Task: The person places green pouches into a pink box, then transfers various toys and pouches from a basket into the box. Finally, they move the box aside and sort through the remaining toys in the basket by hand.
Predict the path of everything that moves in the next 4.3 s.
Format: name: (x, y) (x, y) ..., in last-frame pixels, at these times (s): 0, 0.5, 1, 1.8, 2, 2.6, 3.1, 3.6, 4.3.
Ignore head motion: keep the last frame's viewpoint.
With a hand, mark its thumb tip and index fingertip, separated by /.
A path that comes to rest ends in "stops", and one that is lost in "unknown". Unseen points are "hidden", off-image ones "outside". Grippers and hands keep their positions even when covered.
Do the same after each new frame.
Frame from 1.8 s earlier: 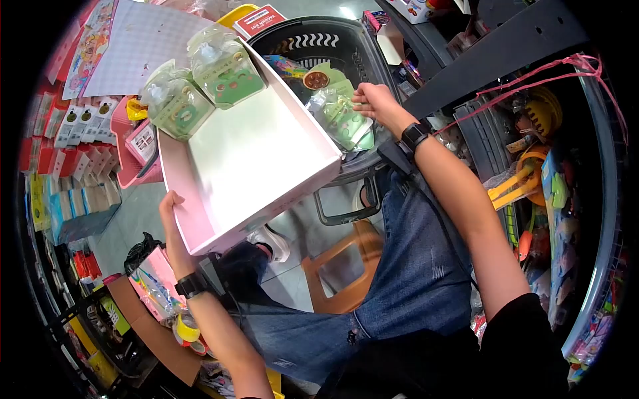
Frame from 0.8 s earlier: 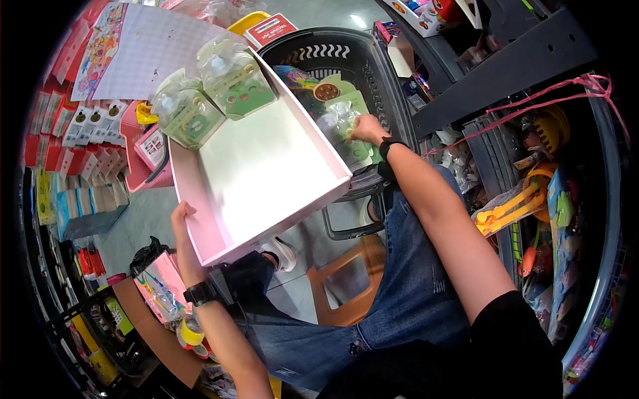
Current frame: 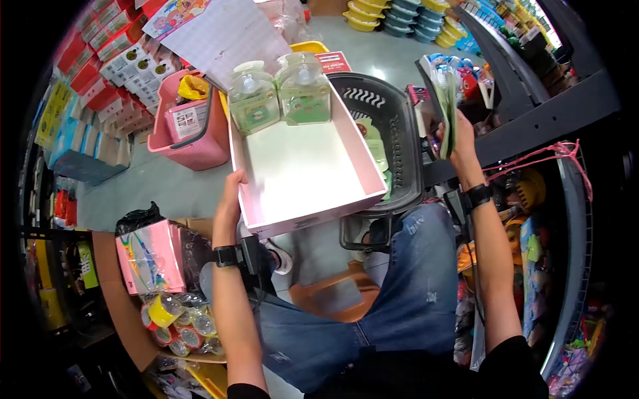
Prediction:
bunch of green cartoon pouches: (446, 110) (459, 141) (396, 151) (366, 166) (366, 164) (366, 164) (364, 169) (364, 169) (369, 163)
right hand: (452, 111)/(443, 107) (459, 127)/(422, 130) (413, 139)/(395, 146) (400, 150)/(383, 147) (401, 148)/(384, 145) (393, 152)/(376, 146) (389, 155)/(374, 154) (391, 156)/(375, 153) (392, 153)/(377, 148)

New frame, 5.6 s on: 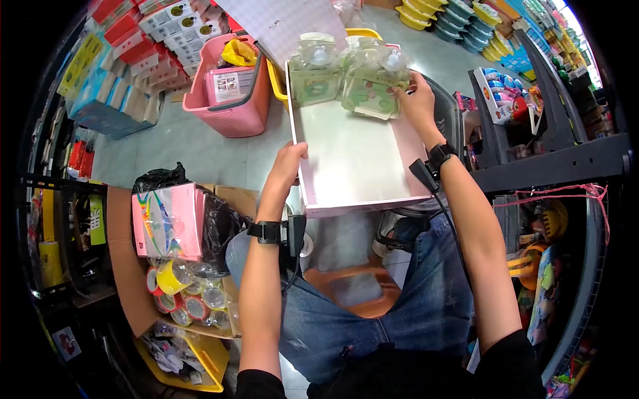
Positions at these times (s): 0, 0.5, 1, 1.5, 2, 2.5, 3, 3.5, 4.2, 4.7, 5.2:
pink cardboard display box: (356, 145) (357, 143) (357, 143) (357, 142) (355, 143) (360, 143) (357, 137) (345, 143) stops
right hand: (398, 88)/(403, 77) (407, 101)/(409, 95) (391, 102)/(392, 93) (401, 102)/(402, 92) (390, 82)/(403, 45) (385, 69)/(397, 35) (371, 89)/(371, 51) (384, 94)/(394, 50) (388, 74)/(386, 63) (362, 81)/(352, 65) (343, 113)/(334, 105)

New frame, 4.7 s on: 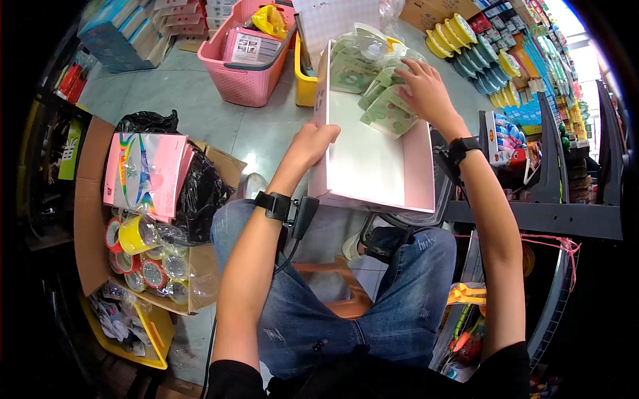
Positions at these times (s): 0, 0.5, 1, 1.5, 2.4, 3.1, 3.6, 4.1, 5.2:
bunch of green cartoon pouches: (391, 103) (406, 93) (412, 96) (409, 88) (398, 101) (401, 101) (400, 104) stops
white and green bottle-shaped card: hidden hidden hidden hidden hidden hidden hidden (415, 164) (439, 170)
left hand: (334, 129)/(327, 137) (333, 128)/(327, 135) (335, 129)/(328, 135) (334, 130)/(326, 139) (332, 133)/(327, 138) (332, 128)/(328, 140) (334, 127)/(327, 141) (321, 125)/(316, 136) (321, 132)/(318, 140)
right hand: (402, 88)/(399, 71) (370, 111)/(363, 101) (392, 126)/(375, 111) (394, 120)/(378, 107) (413, 97)/(422, 59) (419, 89)/(417, 57) (428, 107)/(433, 64) (433, 163)/(433, 165) (446, 156)/(443, 155)

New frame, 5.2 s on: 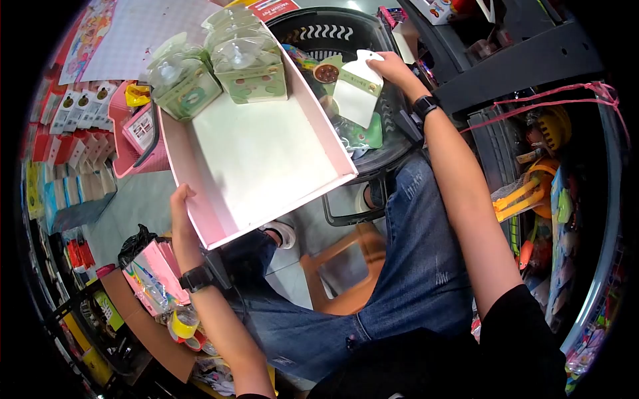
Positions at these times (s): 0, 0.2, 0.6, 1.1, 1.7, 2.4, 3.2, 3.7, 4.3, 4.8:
pink cardboard display box: (255, 148) (256, 150) (257, 149) (254, 149) (254, 149) (259, 146) (257, 147) (255, 144) (250, 143) (233, 153)
white and green bottle-shaped card: (358, 88) (320, 36) (341, 54) (341, 54) (341, 54) (341, 54) (341, 54) (341, 54) hidden hidden
clear pouch with dark green card: (361, 133) (361, 133) (360, 128) (372, 100) (332, 74) (327, 86) (327, 86) (339, 121) (346, 101) (344, 31)
light green cartoon pouches: hidden hidden hidden (351, 127) (351, 127) (351, 127) (351, 127) (338, 136) (353, 127) (189, 209)
wooden brush on green card: (327, 76) (327, 76) (327, 76) (327, 76) (327, 76) (351, 84) (346, 78) stops
right hand: (368, 58)/(367, 59) (372, 40)/(366, 44) (362, 119)/(361, 106) (374, 87)/(370, 85) (359, 80)/(362, 87) (352, 76)/(358, 76) (346, 106)/(358, 110) (345, 125)/(358, 106) (360, 99)/(363, 95) (383, 51)/(372, 37)

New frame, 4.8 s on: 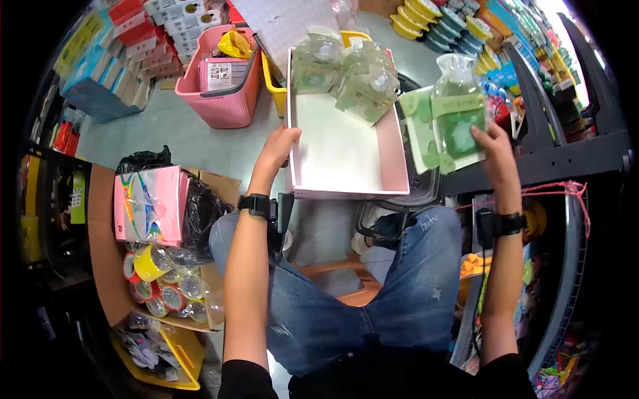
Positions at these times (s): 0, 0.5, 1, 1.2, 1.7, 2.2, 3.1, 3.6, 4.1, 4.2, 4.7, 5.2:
clear pouch with dark green card: (459, 112) (379, 110) (374, 100) (387, 113) (349, 86) (323, 75) (323, 82) stops
light green cartoon pouches: (421, 130) (331, 129) (312, 122) (308, 123) (308, 123) (308, 123) (372, 103) (377, 108) stops
right hand: (472, 129)/(467, 120) (393, 113)/(396, 103) (394, 106)/(396, 99) (399, 105)/(401, 99) (368, 84)/(369, 86) (331, 94)/(344, 92) (411, 99)/(402, 97) (424, 145)/(420, 146) (410, 145)/(409, 142) (409, 148)/(407, 144) (404, 155)/(401, 153) (392, 168)/(389, 172)

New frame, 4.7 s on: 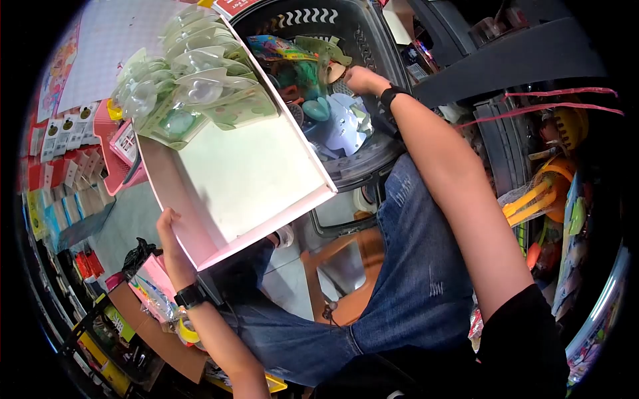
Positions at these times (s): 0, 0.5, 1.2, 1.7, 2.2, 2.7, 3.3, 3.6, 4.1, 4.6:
pink cardboard display box: (235, 163) (233, 162) (234, 164) (234, 162) (230, 163) (221, 162) (201, 176) (206, 175) (223, 163) (233, 164)
holographic bottle-shaped pouch: (350, 122) (342, 130) (317, 68) (323, 65) (345, 41) outside (157, 127) (167, 117) stops
left hand: (171, 213)/(175, 221) (171, 215)/(174, 219) (168, 214)/(176, 216) (170, 211)/(174, 217) (168, 205)/(180, 210) (176, 198)/(188, 201) (171, 209)/(178, 204) (172, 207)/(181, 202) (166, 202)/(180, 204) (167, 212)/(173, 216)
right hand: (351, 85)/(347, 84) (344, 109)/(345, 116) (326, 54)/(326, 50) (335, 49)/(334, 46) (367, 29)/(364, 31) (233, 11)/outside (171, 150)/(187, 145) (169, 159)/(162, 143) outside (341, 84)/(337, 76)

